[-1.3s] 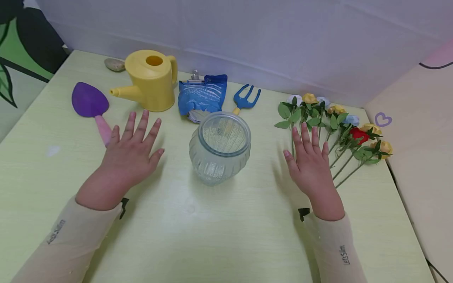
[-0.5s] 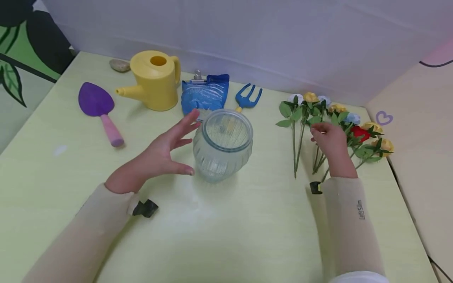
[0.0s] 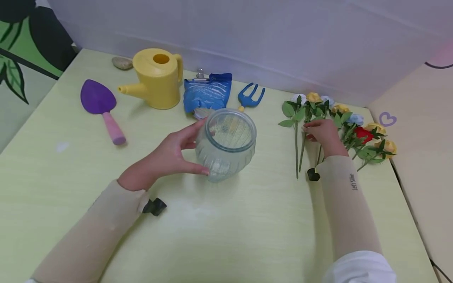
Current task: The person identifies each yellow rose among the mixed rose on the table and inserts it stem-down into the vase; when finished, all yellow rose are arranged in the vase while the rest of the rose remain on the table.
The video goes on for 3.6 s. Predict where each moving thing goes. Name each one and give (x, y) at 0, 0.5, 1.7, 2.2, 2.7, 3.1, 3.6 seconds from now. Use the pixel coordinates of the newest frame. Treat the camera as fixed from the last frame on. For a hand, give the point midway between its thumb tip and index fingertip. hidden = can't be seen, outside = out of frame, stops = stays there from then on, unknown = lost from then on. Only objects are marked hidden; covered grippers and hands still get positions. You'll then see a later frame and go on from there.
yellow rose: (308, 119) (319, 109) (239, 46) (210, 70) (208, 90) (210, 98) (214, 104)
right hand: (297, 127) (308, 114) (230, 60) (210, 113) (212, 134) (215, 140) (244, 117)

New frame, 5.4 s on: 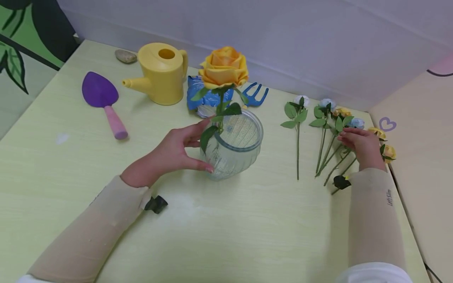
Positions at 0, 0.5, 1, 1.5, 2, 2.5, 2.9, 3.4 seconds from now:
yellow rose: (337, 130) (337, 130) (336, 130) (337, 129) (340, 129) (347, 121) (347, 112) (337, 82)
right hand: (334, 130) (326, 136) (320, 136) (323, 135) (326, 131) (333, 121) (336, 107) (329, 79)

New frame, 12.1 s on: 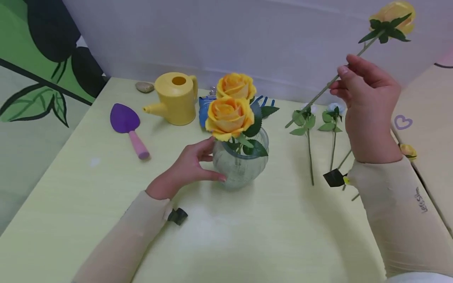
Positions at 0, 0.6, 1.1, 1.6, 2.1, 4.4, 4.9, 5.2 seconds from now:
yellow rose: (350, 64) (326, 60) (350, 55) (293, 88) (282, 98) (261, 118) stops
right hand: (335, 65) (304, 70) (318, 68) (265, 114) (257, 127) unknown

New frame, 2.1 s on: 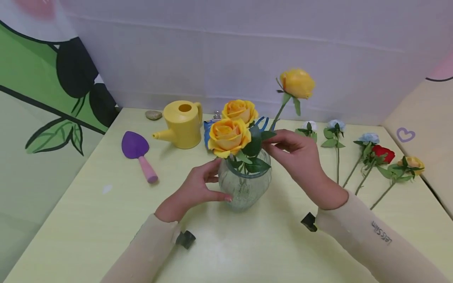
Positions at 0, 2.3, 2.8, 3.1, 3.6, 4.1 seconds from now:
yellow rose: (278, 116) (261, 135) stops
yellow rose: (396, 180) hidden hidden hidden (384, 135) (365, 104)

